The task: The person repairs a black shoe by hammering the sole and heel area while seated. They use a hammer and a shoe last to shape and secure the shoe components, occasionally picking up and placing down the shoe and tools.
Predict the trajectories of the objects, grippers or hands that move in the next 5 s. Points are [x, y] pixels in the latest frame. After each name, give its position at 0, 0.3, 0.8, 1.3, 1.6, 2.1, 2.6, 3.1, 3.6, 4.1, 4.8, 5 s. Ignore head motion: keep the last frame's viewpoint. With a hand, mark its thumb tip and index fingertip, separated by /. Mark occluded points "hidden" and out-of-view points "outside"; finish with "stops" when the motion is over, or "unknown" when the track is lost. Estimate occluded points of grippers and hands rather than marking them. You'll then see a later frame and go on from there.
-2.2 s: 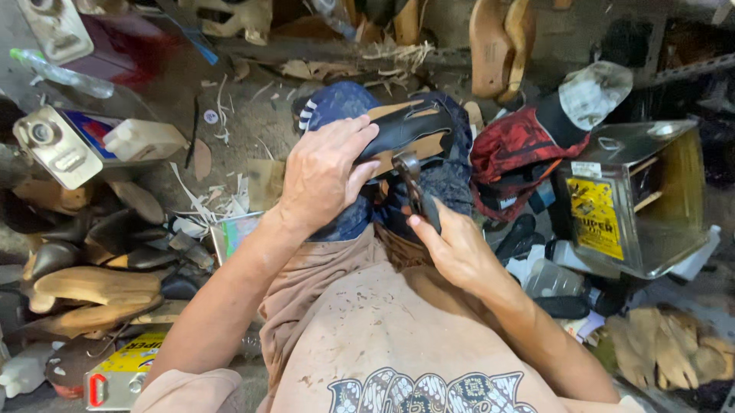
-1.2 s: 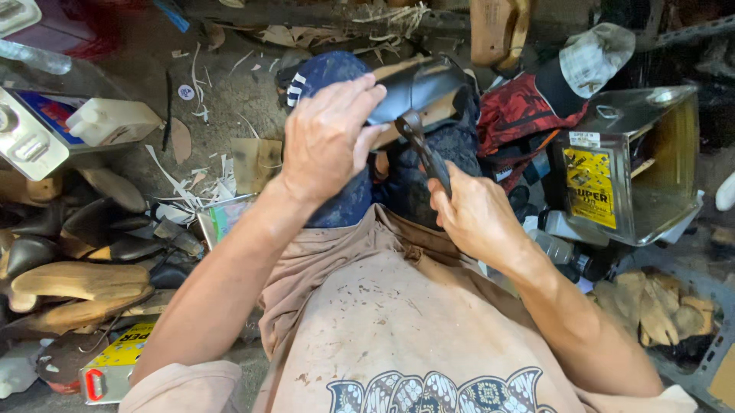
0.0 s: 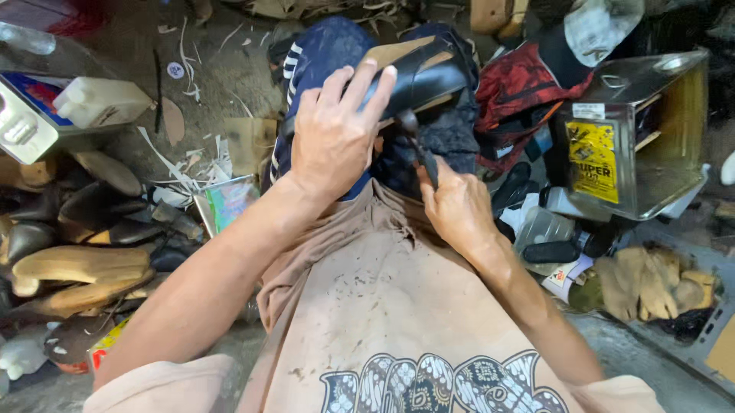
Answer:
black leather shoe on a wooden last: [402, 83] [411, 83] [411, 76] [400, 77] [417, 85] [428, 82] [436, 82] [423, 74] [402, 95] [398, 92] [378, 95] [375, 99]
metal lasting pliers with dark handles: [419, 147] [418, 150] [450, 131] [444, 110] [470, 120] [461, 122] [454, 128] [460, 120] [453, 101] [461, 110] [428, 174] [403, 171]
left hand: [375, 116]/[389, 72] [407, 106]/[399, 49] [404, 90]/[399, 40] [392, 102]/[399, 43] [399, 106]/[430, 40] [397, 120]/[427, 53] [431, 102]/[432, 41] [433, 70]/[436, 21] [415, 86]/[436, 27] [403, 118]/[435, 34] [349, 141]/[340, 82] [346, 131]/[341, 91]
right hand: [425, 181]/[426, 166] [418, 175]/[427, 169] [447, 172]/[471, 119] [442, 158]/[452, 110] [473, 153]/[474, 130] [464, 152]/[472, 145] [459, 156]/[463, 145] [463, 160]/[476, 101] [457, 137]/[474, 92] [459, 147]/[476, 95] [411, 195]/[408, 215] [412, 194]/[405, 174]

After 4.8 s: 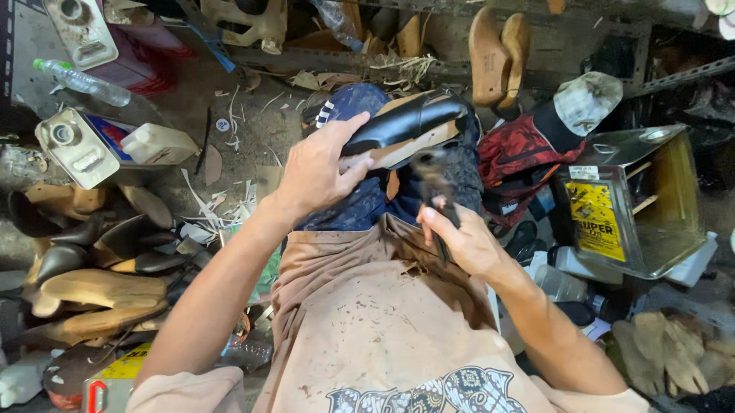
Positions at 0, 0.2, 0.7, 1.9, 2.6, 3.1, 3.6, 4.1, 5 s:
black leather shoe on a wooden last: [396, 128] [394, 130] [398, 129] [417, 132] [418, 126] [407, 159] [409, 141] [407, 135] [414, 142]
metal lasting pliers with dark handles: [436, 197] [415, 196] [418, 175] [425, 185] [425, 242] [451, 252] stops
cobbler's hammer with wooden handle: [557, 6] [557, 6] [557, 6] [557, 6] [557, 6] outside [474, 106] [473, 119] [454, 139]
left hand: [370, 164]/[366, 117] [369, 155]/[366, 122] [368, 155]/[371, 125] [395, 162]/[389, 120] [405, 152]/[392, 111] [395, 156]/[378, 151] [406, 151]/[385, 146] [407, 151]/[385, 148] [416, 170]/[386, 142]
right hand: [421, 212]/[417, 232] [421, 214]/[416, 198] [439, 196]/[433, 173] [456, 203]/[450, 187] [456, 253]/[455, 239] outside [443, 103]/[441, 102] [440, 130]/[441, 123] [428, 155]/[439, 154]

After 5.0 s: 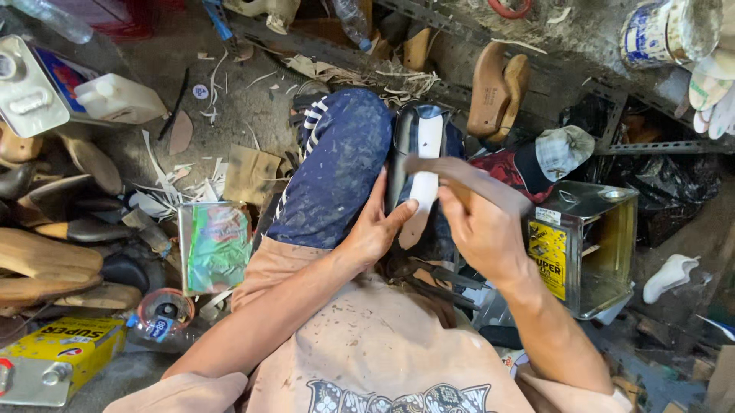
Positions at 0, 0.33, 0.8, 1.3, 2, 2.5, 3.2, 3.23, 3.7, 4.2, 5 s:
black leather shoe on a wooden last: [418, 166] [419, 163] [421, 161] [416, 168] [388, 171] [388, 172] [403, 186] [404, 188] [421, 174] [465, 217] [434, 250]
cobbler's hammer with wooden handle: [469, 184] [466, 215] [463, 243] [483, 244] [428, 211] [473, 200] [517, 211] [500, 210] [617, 20] [630, 37] [630, 37]
left hand: [417, 198]/[387, 157] [418, 207]/[390, 155] [413, 219]/[385, 159] [408, 233]/[394, 156] [363, 209]/[364, 165] [363, 207]/[365, 164] [367, 228]/[375, 195] [366, 229]/[375, 196] [430, 195]/[410, 132] [451, 236]/[485, 196] [426, 279]/[396, 227]
right hand: [437, 190]/[446, 191] [431, 213]/[436, 209] [424, 231]/[433, 222] [462, 230]/[457, 225] [401, 208]/[413, 203] [454, 192]/[474, 197] [481, 205]/[477, 213] [475, 201]/[468, 204] [589, 21]/[607, 23] [528, 88]/[538, 68] [438, 276]/[444, 274]

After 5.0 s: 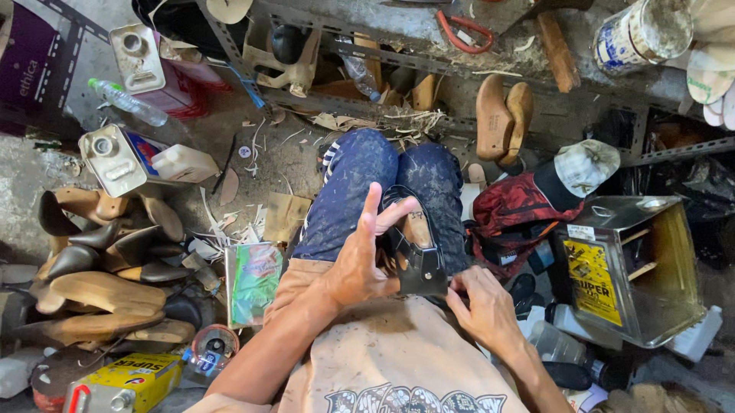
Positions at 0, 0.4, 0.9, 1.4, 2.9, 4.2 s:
black leather shoe on a wooden last: [413, 243] [411, 242] [384, 221] [382, 184] [391, 178] [398, 164]
metal lasting pliers with dark handles: [450, 296] [450, 296] [450, 296] [450, 296] [408, 230] [411, 212]
left hand: [417, 276]/[368, 219] [402, 273]/[406, 218] [354, 243]/[333, 187] [367, 195]/[369, 183] [373, 204]/[373, 177] [373, 187]/[379, 159]
right hand: [451, 289]/[457, 288] [443, 288]/[452, 280] [420, 237]/[438, 207] [408, 184]/[400, 171] [404, 252]/[406, 231] [415, 228]/[417, 213]

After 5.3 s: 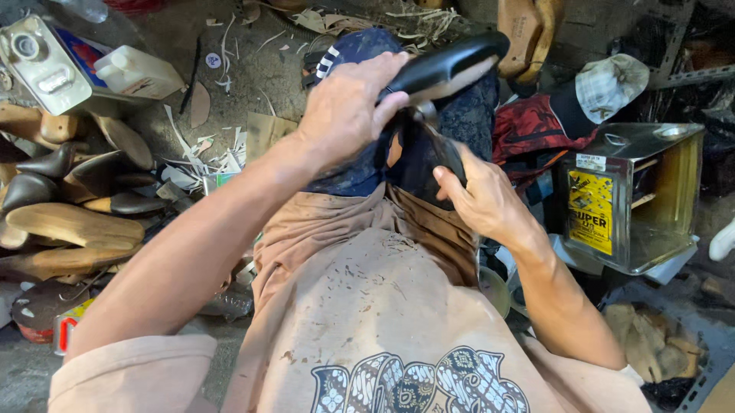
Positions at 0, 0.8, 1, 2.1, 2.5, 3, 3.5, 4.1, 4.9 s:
black leather shoe on a wooden last: [427, 73] [421, 90] [419, 90] [435, 88] [435, 81] [445, 82] [442, 81] [444, 82] [454, 93]
metal lasting pliers with dark handles: [440, 145] [405, 144] [438, 159] [467, 137] [475, 125] [465, 133] [472, 127] [515, 158] [464, 144]
left hand: [402, 101]/[405, 58] [384, 129]/[404, 79] [375, 129]/[395, 72] [420, 118]/[428, 69] [424, 106]/[433, 55] [425, 113]/[433, 65] [436, 108]/[435, 62] [431, 98]/[437, 69] [438, 117]/[445, 72]
right hand: [439, 170]/[443, 154] [423, 164]/[416, 126] [432, 178]/[431, 170] [481, 165]/[487, 147] [483, 144]/[493, 131] [477, 150]/[485, 140] [480, 145]/[488, 142] [511, 169]/[513, 171] [472, 152]/[475, 159]

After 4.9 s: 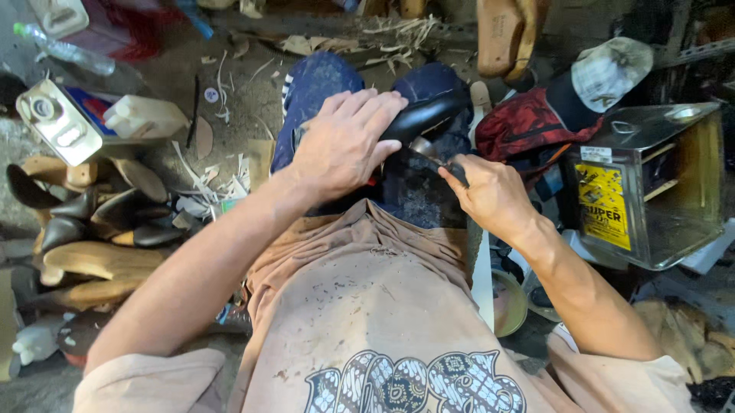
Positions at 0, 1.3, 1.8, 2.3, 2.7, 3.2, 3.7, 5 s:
black leather shoe on a wooden last: [413, 119] [378, 128] [371, 134] [374, 126] [371, 131] [377, 126] [373, 127] [365, 144]
metal lasting pliers with dark handles: [440, 162] [433, 267] stops
cobbler's hammer with wooden handle: hidden [511, 99] [473, 131] [495, 121] [459, 112] [442, 134] [367, 169] [482, 110]
left hand: [400, 143]/[403, 99] [393, 121]/[420, 98] [395, 123]/[416, 101] [393, 127]/[418, 101] [388, 130]/[410, 102] [404, 66]/[407, 101] [391, 67]/[404, 103] [383, 99]/[388, 130]
right hand: [445, 171]/[450, 177] [458, 107]/[470, 121] [439, 136]/[446, 124] [458, 129]/[447, 148] [448, 124]/[452, 124] [432, 141]/[430, 133] [355, 161]/[363, 151] [465, 125]/[472, 140]

